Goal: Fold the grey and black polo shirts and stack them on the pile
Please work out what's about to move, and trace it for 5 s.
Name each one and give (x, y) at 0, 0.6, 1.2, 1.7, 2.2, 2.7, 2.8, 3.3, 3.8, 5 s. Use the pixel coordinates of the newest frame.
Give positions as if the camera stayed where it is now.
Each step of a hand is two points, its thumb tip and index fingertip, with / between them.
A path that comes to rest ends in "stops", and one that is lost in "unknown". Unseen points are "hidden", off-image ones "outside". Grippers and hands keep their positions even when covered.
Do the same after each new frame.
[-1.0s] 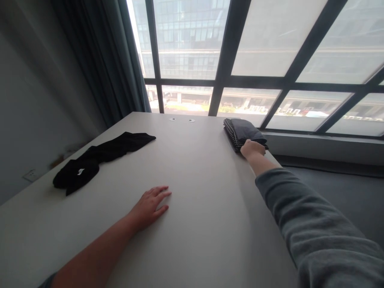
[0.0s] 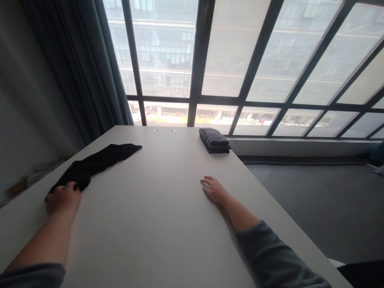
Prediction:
black polo shirt with striped sleeve: (90, 166) (170, 181) (175, 187) (178, 183) (177, 181) (177, 180) (178, 180) (177, 177) (177, 178) (181, 188)
left hand: (89, 182)/(95, 182) (189, 211)/(183, 214) (175, 205)/(177, 206) (177, 204)/(181, 195) (184, 214)/(185, 203) (172, 198)/(167, 206) (170, 193)/(167, 202) (174, 201)/(164, 196) (176, 205)/(174, 210) (176, 174)/(177, 166)
right hand: (205, 188)/(201, 182) (196, 196)/(188, 192) (190, 228)/(179, 201) (191, 205)/(188, 189) (194, 205)/(192, 185) (196, 198)/(198, 183) (199, 197)/(198, 181) (201, 191)/(198, 181) (187, 218)/(180, 200) (196, 174)/(189, 166)

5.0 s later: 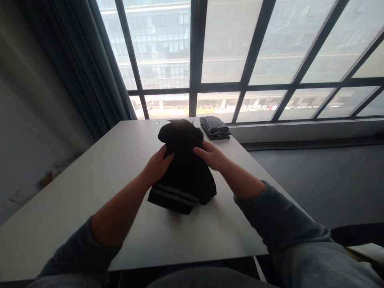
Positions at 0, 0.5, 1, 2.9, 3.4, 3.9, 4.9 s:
black polo shirt with striped sleeve: (182, 168) (187, 148) (180, 150) (189, 174) (198, 212) (179, 190) (184, 201)
left hand: (175, 153)/(176, 148) (173, 126)/(169, 107) (176, 126)/(166, 109) (137, 163)/(140, 152) (148, 165)/(151, 158) (141, 149)/(146, 144) (168, 181)/(172, 179)
right hand: (190, 150)/(186, 146) (185, 122)/(189, 104) (187, 122)/(184, 113) unknown

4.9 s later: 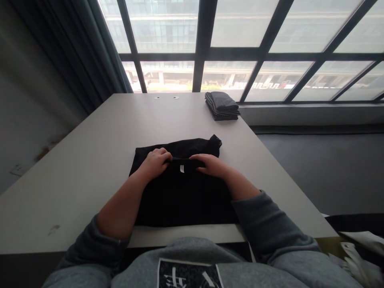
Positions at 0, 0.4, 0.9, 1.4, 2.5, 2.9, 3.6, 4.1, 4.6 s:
left hand: (167, 164)/(171, 162) (164, 163)/(166, 166) (168, 172)/(160, 174) (165, 173)/(165, 170) (172, 161)/(169, 161) (161, 154)/(156, 164) (159, 162)/(165, 157) (166, 166)/(157, 166) (167, 160)/(163, 155)
right hand: (198, 169)/(189, 159) (201, 165)/(193, 165) (186, 168)/(183, 167) (187, 165)/(186, 165) (193, 157)/(190, 155) (193, 164)/(185, 153) (193, 164)/(190, 163) (191, 163)/(199, 164) (195, 155)/(193, 148)

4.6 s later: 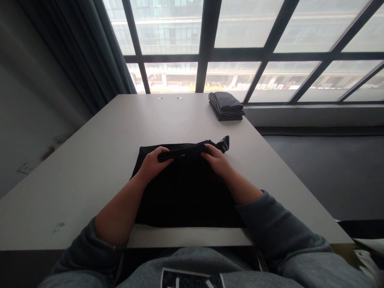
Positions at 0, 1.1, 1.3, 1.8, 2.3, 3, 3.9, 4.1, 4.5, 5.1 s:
black polo shirt with striped sleeve: (184, 185) (185, 184) (185, 185) (185, 185) (185, 189) (183, 189) (175, 172) (176, 171) stops
left hand: (172, 159)/(167, 154) (165, 149)/(170, 147) (164, 147)/(167, 146) (177, 168)/(173, 153) (160, 172)/(163, 167) (109, 150)/(118, 145) (156, 138)/(154, 132) (147, 141)/(145, 135) (135, 140)/(133, 138) (134, 145)/(130, 138)
right hand: (200, 154)/(198, 148) (204, 149)/(198, 152) (198, 155)/(196, 152) (200, 151)/(200, 147) (207, 178)/(202, 164) (247, 151)/(245, 148) (199, 142)/(199, 135) (205, 141)/(204, 135) (216, 136)/(213, 131) (211, 140)/(209, 133)

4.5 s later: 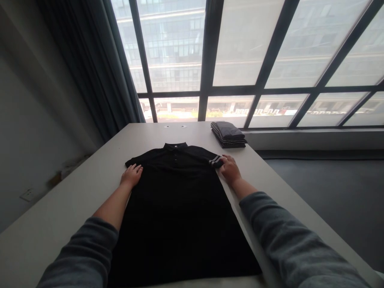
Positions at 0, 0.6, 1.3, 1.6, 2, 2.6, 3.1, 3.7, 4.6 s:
black polo shirt with striped sleeve: (179, 202) (179, 201) (178, 214) (178, 214) (178, 214) (178, 214) (177, 211) (179, 206) (173, 206)
left hand: (142, 168)/(140, 165) (141, 173)/(137, 165) (148, 242)/(157, 221) (141, 252)/(151, 229) (149, 234)/(154, 220) (184, 183)/(181, 173) (158, 181)/(152, 174) (168, 161)/(164, 157) unknown
right hand: (222, 165)/(218, 160) (217, 169)/(215, 162) (206, 227)/(198, 208) (210, 237)/(200, 215) (208, 231)/(198, 213) (186, 169)/(186, 161) (187, 166)/(189, 159) stops

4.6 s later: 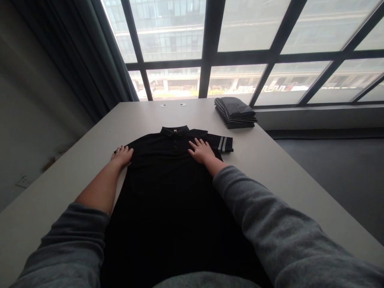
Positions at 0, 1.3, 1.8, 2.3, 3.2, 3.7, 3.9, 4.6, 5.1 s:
black polo shirt with striped sleeve: (175, 194) (163, 198) (168, 194) (171, 189) (177, 179) stops
right hand: (187, 150)/(190, 141) (198, 140)/(205, 135) (210, 139)/(213, 134) unknown

